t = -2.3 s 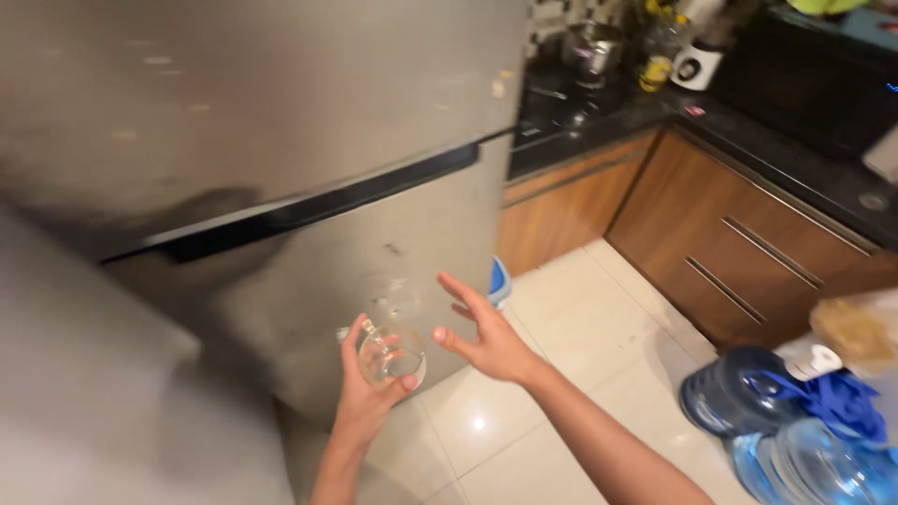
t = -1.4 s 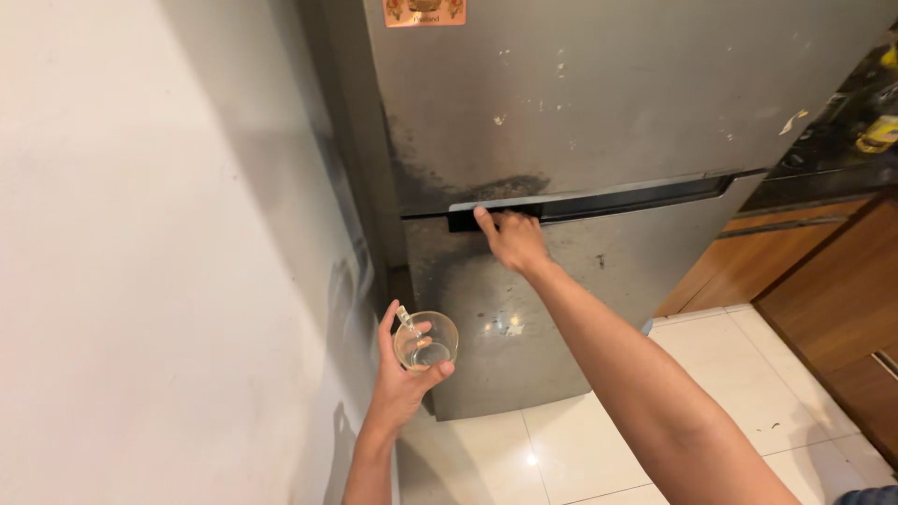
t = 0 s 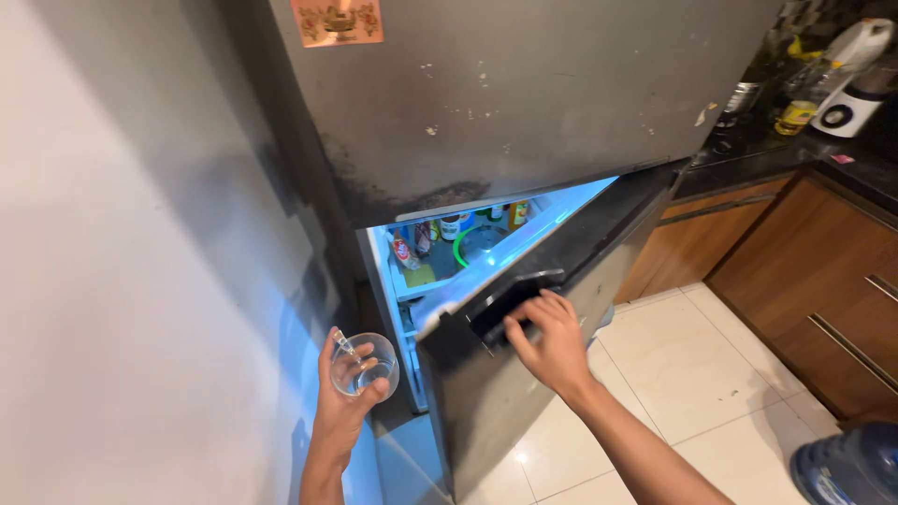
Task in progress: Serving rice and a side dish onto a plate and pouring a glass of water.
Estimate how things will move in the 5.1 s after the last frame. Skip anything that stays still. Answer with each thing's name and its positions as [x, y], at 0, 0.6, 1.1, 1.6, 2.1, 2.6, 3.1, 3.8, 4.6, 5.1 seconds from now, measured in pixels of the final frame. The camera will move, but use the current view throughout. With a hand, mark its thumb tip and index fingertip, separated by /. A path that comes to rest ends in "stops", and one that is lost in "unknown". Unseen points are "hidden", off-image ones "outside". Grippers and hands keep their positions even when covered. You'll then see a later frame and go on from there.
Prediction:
clear glass mug: [363, 366] [439, 372] [536, 432] [562, 445] [547, 436] [551, 421] [558, 387] [570, 380] outside outside
gray lower refrigerator door: [540, 316] [680, 390] [666, 379] [680, 363] stops
frosted glass water bottle: hidden hidden hidden hidden hidden hidden [674, 388] [691, 399] outside outside
left hand: [385, 380]/[337, 331] [461, 410]/[417, 321] [556, 487]/[522, 371] [580, 493]/[551, 383] [563, 481]/[536, 383] [568, 460]/[538, 374] [576, 410]/[539, 354] [589, 403]/[552, 347] outside/[752, 438] outside/[876, 460]
right hand: [510, 319]/[519, 321] [861, 450]/[793, 444] [856, 480]/[877, 421] [835, 498]/[820, 425] [744, 492]/[730, 450] [678, 475]/[667, 446] [661, 399]/[693, 397] [682, 405]/[713, 396] outside outside

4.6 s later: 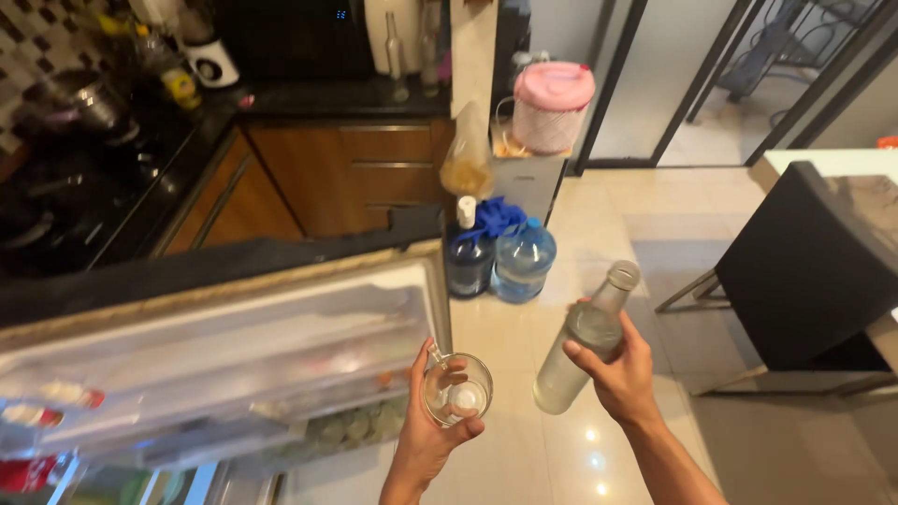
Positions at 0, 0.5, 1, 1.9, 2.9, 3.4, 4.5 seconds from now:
clear glass mug: [456, 390] [525, 323] [558, 270] [518, 351] [191, 391] [183, 361] [205, 338]
gray lower refrigerator door: [239, 358] [239, 358] [318, 276] [372, 286] [3, 428] [32, 370] [46, 362]
frosted glass water bottle: [582, 341] [571, 236] [559, 197] [493, 265] [277, 287] [308, 275] [350, 296]
left hand: [488, 422]/[433, 338] [560, 358]/[493, 287] [603, 290]/[510, 249] [548, 354]/[466, 340] [231, 395]/[148, 379] [209, 380]/[159, 333] [219, 367]/[200, 302]
right hand: [567, 344]/[583, 303] [564, 237]/[549, 205] [563, 200]/[525, 182] [508, 272]/[455, 267] [268, 303]/[253, 274] [296, 289]/[297, 255] [335, 305]/[351, 269]

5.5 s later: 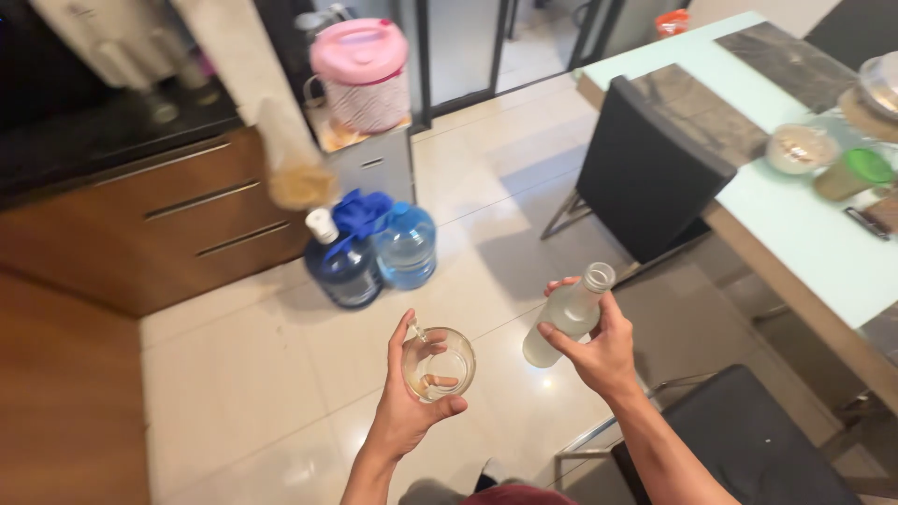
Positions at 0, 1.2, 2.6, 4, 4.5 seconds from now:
clear glass mug: [438, 363] [855, 249] outside stops
frosted glass water bottle: [565, 318] outside outside outside outside
left hand: [465, 406]/[411, 314] [879, 269]/[853, 228] outside outside outside
right hand: [541, 330]/[563, 286] outside outside outside outside

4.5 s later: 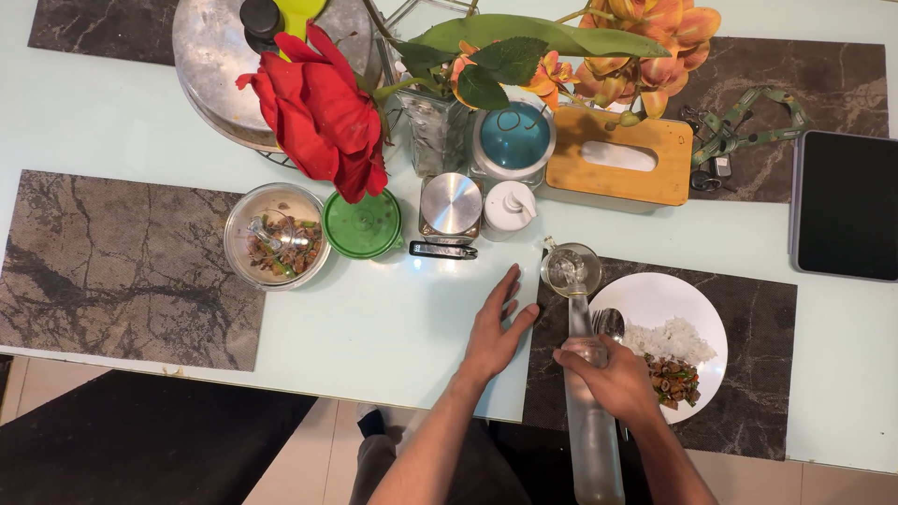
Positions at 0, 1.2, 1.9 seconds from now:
frosted glass water bottle: [591, 400] [585, 396] [577, 381]
right hand: [560, 357]/[598, 342] [557, 352]/[576, 346] [554, 354]/[583, 340]

